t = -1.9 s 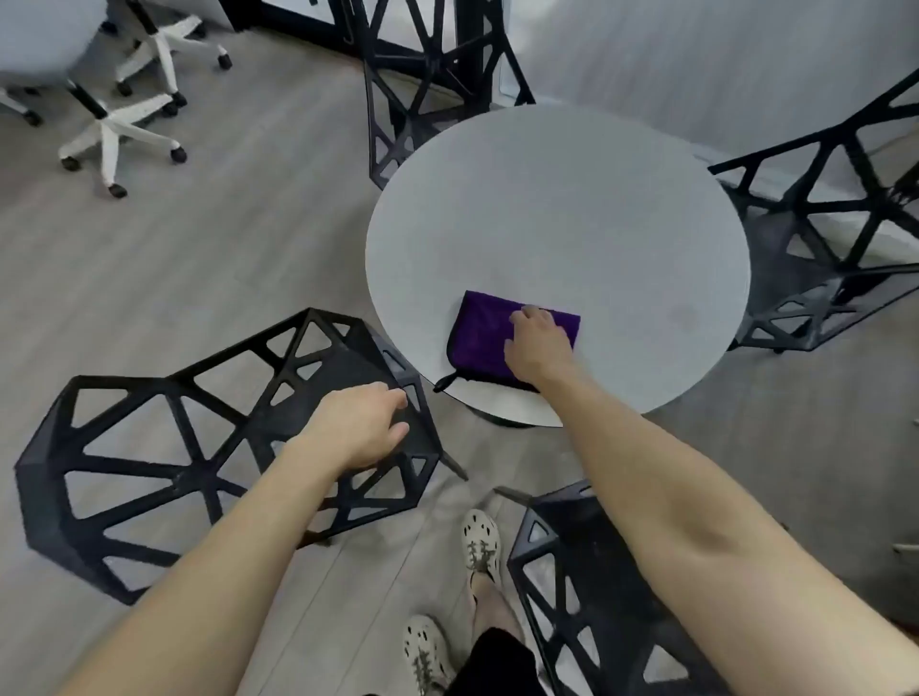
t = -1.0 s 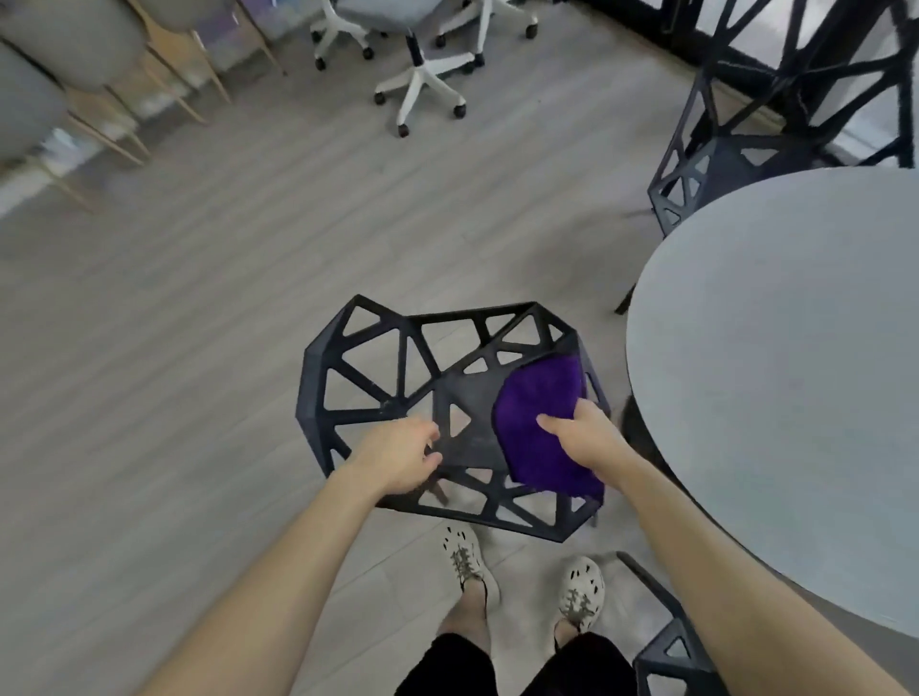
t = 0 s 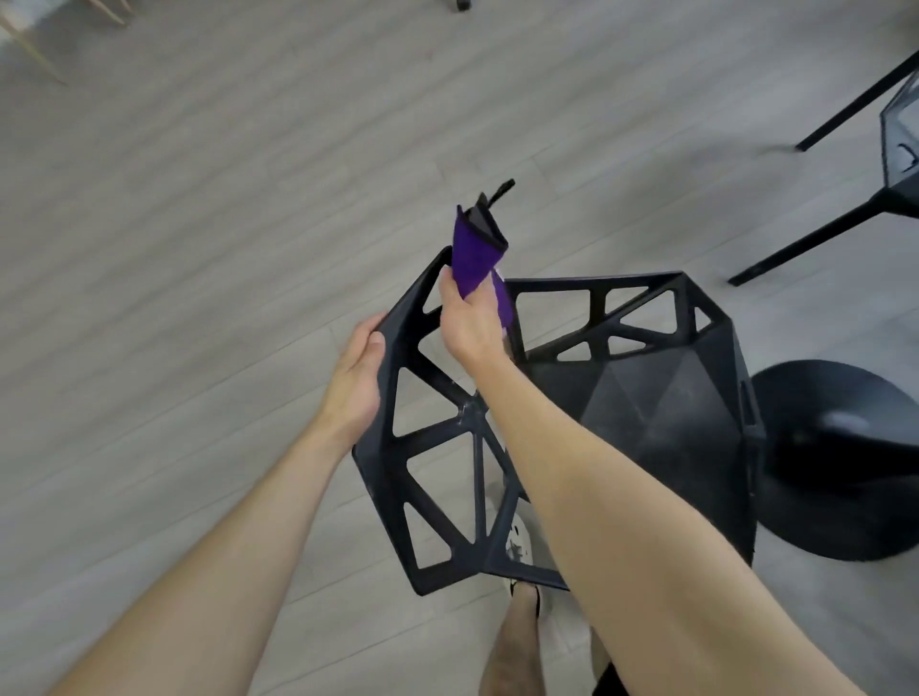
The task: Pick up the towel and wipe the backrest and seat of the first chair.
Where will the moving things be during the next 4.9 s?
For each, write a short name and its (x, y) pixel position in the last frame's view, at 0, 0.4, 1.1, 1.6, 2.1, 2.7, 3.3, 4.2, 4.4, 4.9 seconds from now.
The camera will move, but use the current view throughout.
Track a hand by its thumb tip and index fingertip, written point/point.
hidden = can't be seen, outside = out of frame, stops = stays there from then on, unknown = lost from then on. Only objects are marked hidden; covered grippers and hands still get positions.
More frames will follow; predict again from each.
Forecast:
purple towel: (478, 258) (445, 282) (410, 370) (399, 382) (477, 317) (458, 292) (511, 319) (497, 406) (510, 408) (490, 411)
left hand: (376, 332)/(391, 312) (369, 336)/(401, 314) (369, 358)/(390, 336) (367, 357)/(390, 343) (368, 343)/(387, 331) (383, 302)/(400, 283) (384, 301)/(403, 282) (383, 305)/(406, 285) (367, 317)/(394, 308) (363, 337)/(389, 304)
right hand: (444, 265)/(458, 262) (416, 306)/(422, 296) (388, 398)/(402, 374) (374, 417)/(373, 396) (467, 308)/(464, 319) (438, 304)/(438, 309) (522, 300)/(513, 313) (484, 425)/(478, 438) (493, 412)/(490, 429) (471, 403)/(468, 429)

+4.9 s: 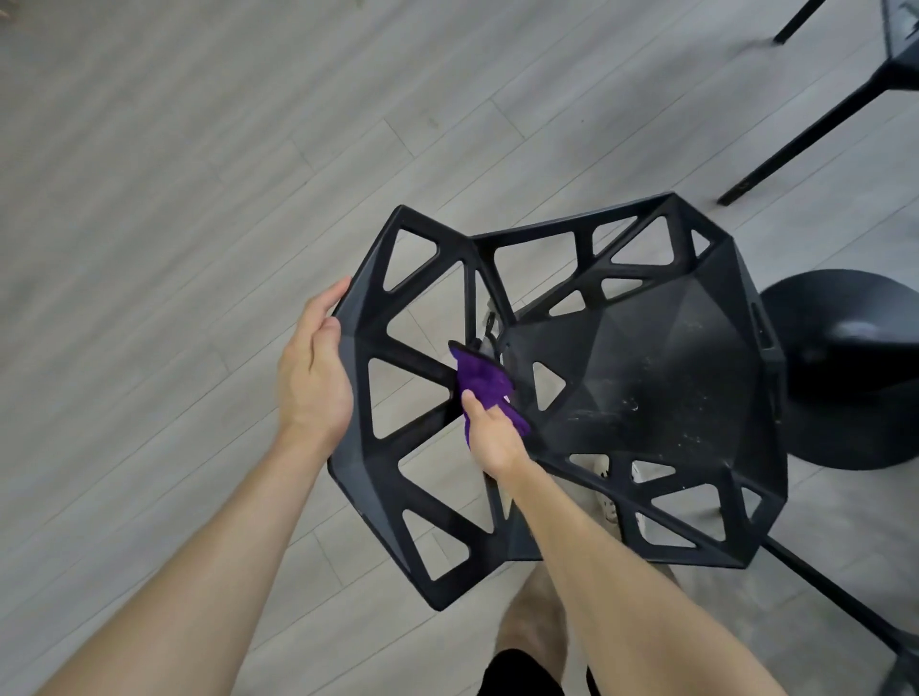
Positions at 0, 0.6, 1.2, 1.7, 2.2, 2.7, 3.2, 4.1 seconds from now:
purple towel: (485, 385) (440, 380) (484, 389) (448, 426) (405, 450) (369, 458) (361, 479) (403, 473)
left hand: (323, 326)/(347, 283) (324, 326)/(350, 281) (326, 324)/(351, 281) (320, 328)/(350, 305) (270, 495)/(328, 457) (235, 495)/(261, 441) (223, 482)/(269, 439) (262, 480)/(338, 442)
right hand: (462, 379)/(465, 407) (435, 406)/(425, 412) (495, 383)/(488, 406) (449, 461)/(446, 482) (384, 492)/(390, 462) (357, 512)/(338, 452) (368, 537)/(337, 473) (389, 524)/(381, 457)

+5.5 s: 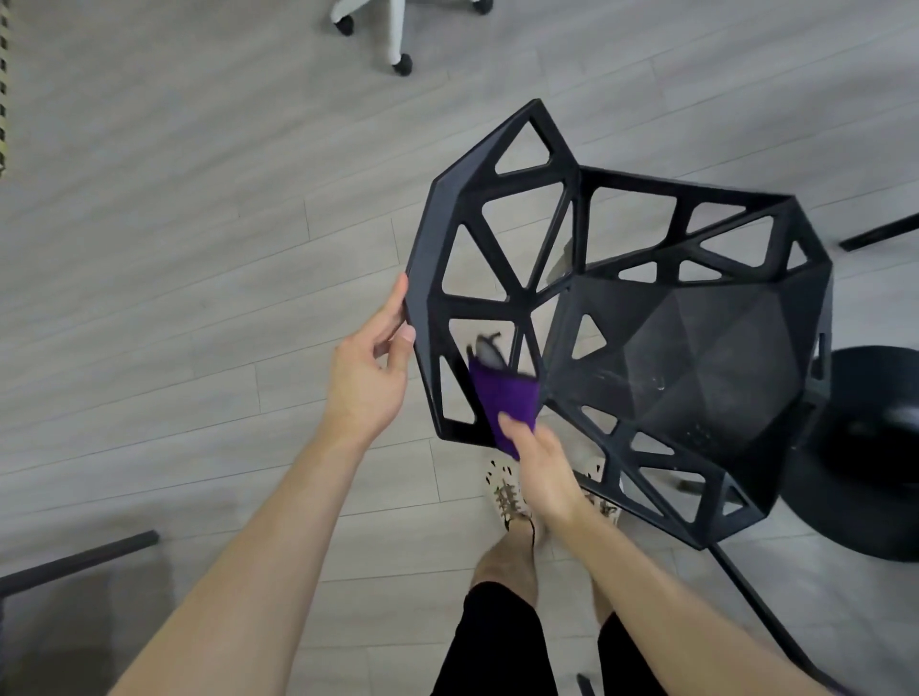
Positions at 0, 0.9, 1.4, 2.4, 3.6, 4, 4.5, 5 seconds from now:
purple towel: (504, 397) (466, 377) (591, 302) (482, 420) (470, 364) (576, 356) (539, 346) (543, 340)
black lattice chair: (596, 337) (588, 348) (597, 330) (588, 353) (582, 352) (593, 335) stops
left hand: (404, 332)/(399, 279) (399, 328)/(394, 274) (393, 305)/(395, 284) (397, 306)/(395, 280) (391, 306)/(394, 284) (449, 318)/(440, 266) (432, 324)/(437, 311) (423, 327)/(440, 306)
right hand: (500, 413)/(483, 423) (457, 418)/(463, 384) (579, 319)/(559, 317) (458, 459)/(449, 427) (439, 389)/(430, 374) (601, 354)/(596, 361) (533, 360)/(528, 371) (537, 359)/(537, 341)

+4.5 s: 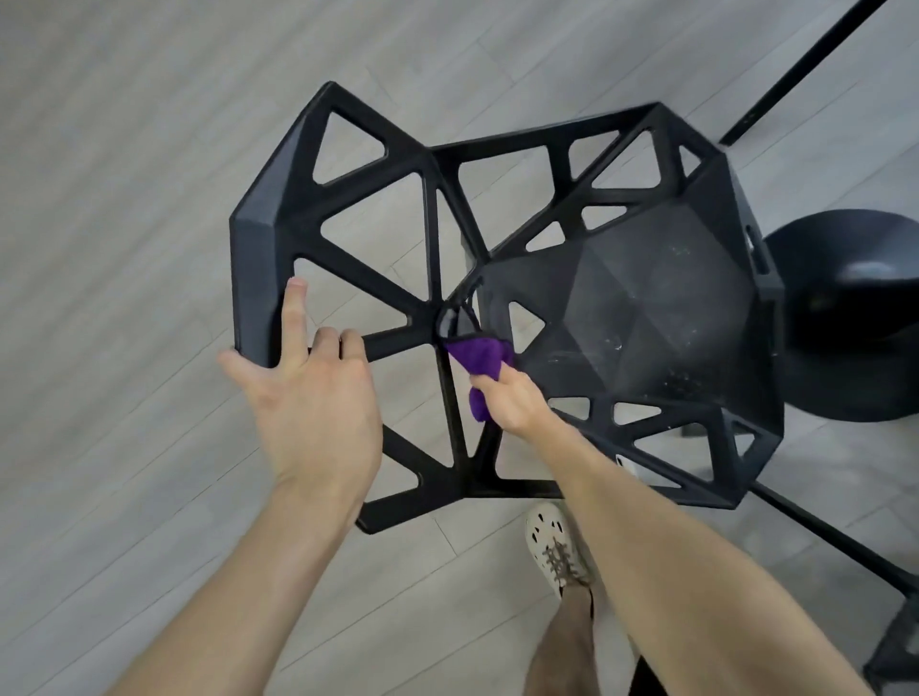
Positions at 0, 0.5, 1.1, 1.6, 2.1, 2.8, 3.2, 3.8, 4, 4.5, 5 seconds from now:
purple towel: (475, 353) (476, 345) (499, 369) (472, 305) (523, 264) (486, 275) (480, 165) (486, 297) (516, 189) (348, 113) (485, 207)
black lattice chair: (517, 319) (512, 313) (507, 309) (508, 307) (503, 312) (498, 310) (499, 310) (503, 317) (502, 315) (512, 307) (509, 320)
left hand: (325, 384)/(329, 365) (314, 391)/(330, 357) (318, 391)/(331, 355) (327, 390)/(334, 358) (407, 298)/(393, 284) (397, 293)/(390, 295) (376, 297)/(383, 305) (379, 302)/(386, 307) (376, 303)/(384, 306) (394, 293)/(414, 279) (394, 296)/(395, 298)
right hand: (475, 372)/(475, 385) (477, 369)/(472, 349) (514, 389)/(514, 398) (449, 325)/(448, 340) (512, 269)/(503, 287) (464, 265)/(469, 278) (460, 173)/(451, 197) (498, 268)/(500, 281) (501, 187)/(491, 201) (333, 166)/(314, 101) (488, 194)/(478, 214)

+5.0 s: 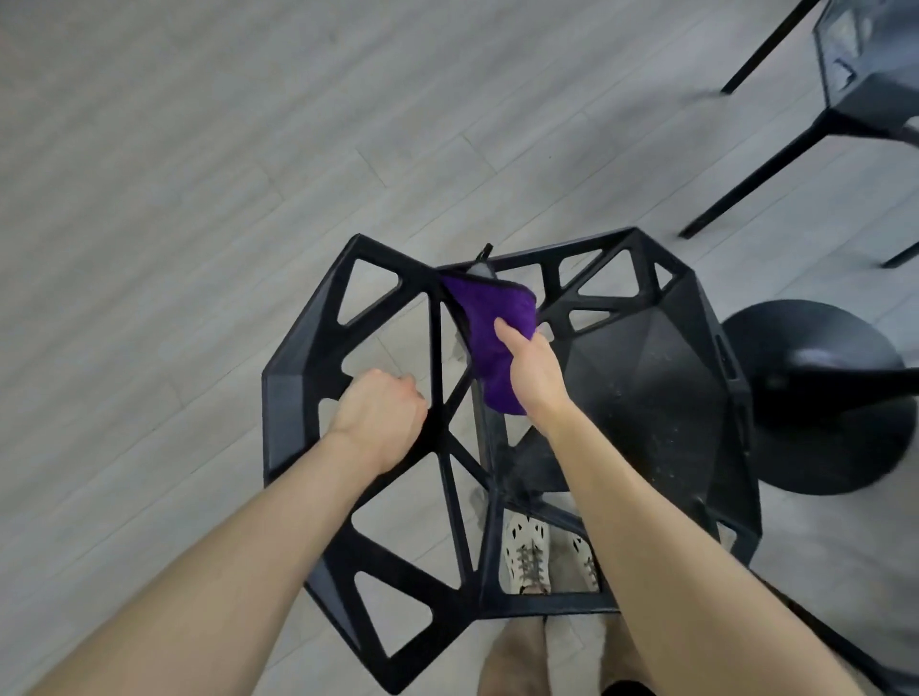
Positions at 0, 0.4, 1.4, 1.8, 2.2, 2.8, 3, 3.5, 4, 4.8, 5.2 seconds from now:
purple towel: (494, 330) (590, 434) (749, 620) (628, 685) (507, 633) (494, 644) (461, 651) (396, 516) (420, 569) (392, 522) (364, 469)
black lattice chair: (514, 431) (514, 430) (491, 455) (403, 493) (404, 511) (401, 510) (381, 511) (382, 529) (390, 523) (386, 536) (383, 537)
left hand: (403, 407)/(402, 405) (458, 459)/(468, 441) (585, 630)/(578, 615) (402, 695)/(398, 665) (385, 687)/(342, 677) (366, 658)/(345, 644) (330, 652)/(307, 636) (312, 616)/(292, 628) (279, 574)/(249, 589) (283, 581)/(255, 595) (282, 579)/(255, 603)
right hand: (498, 321)/(486, 334) (600, 420)/(591, 448) (760, 620)/(726, 602) (639, 674)/(620, 682) (512, 677)/(501, 639) (472, 676)/(478, 607) (433, 680)/(441, 613) (368, 542)/(375, 487) (402, 601)/(389, 550) (371, 540)/(362, 502) (342, 488)/(337, 451)

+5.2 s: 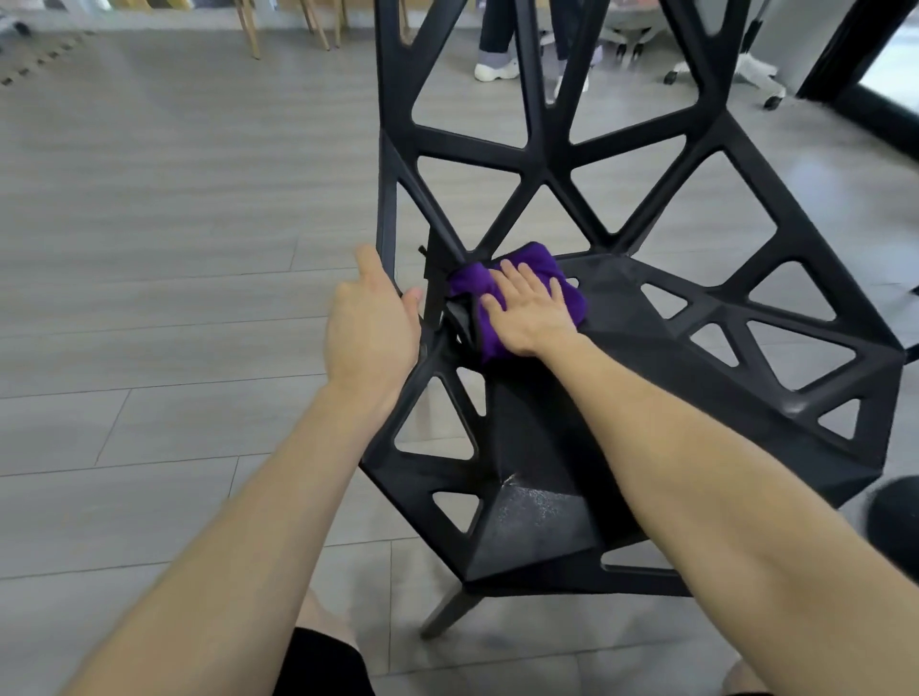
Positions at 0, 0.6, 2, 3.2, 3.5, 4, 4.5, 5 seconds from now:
purple towel: (513, 299) (496, 301) (478, 347) (456, 470) (413, 436) (405, 447) (411, 405) (408, 366)
black lattice chair: (574, 280) (580, 278) (590, 289) (602, 305) (597, 307) stops
left hand: (409, 282)/(374, 272) (410, 284)/(378, 280) (377, 310)/(394, 291) (376, 489)/(386, 480) (299, 400)/(356, 428) (340, 395)/(334, 437) (317, 374)/(318, 434) (331, 490)/(350, 443)
right hand: (486, 294)/(494, 269) (472, 293)/(479, 267) (434, 346)/(453, 329) (433, 534)/(404, 452) (376, 486)/(370, 403) (379, 515)/(371, 419) (369, 422)/(423, 349) (364, 380)/(410, 335)

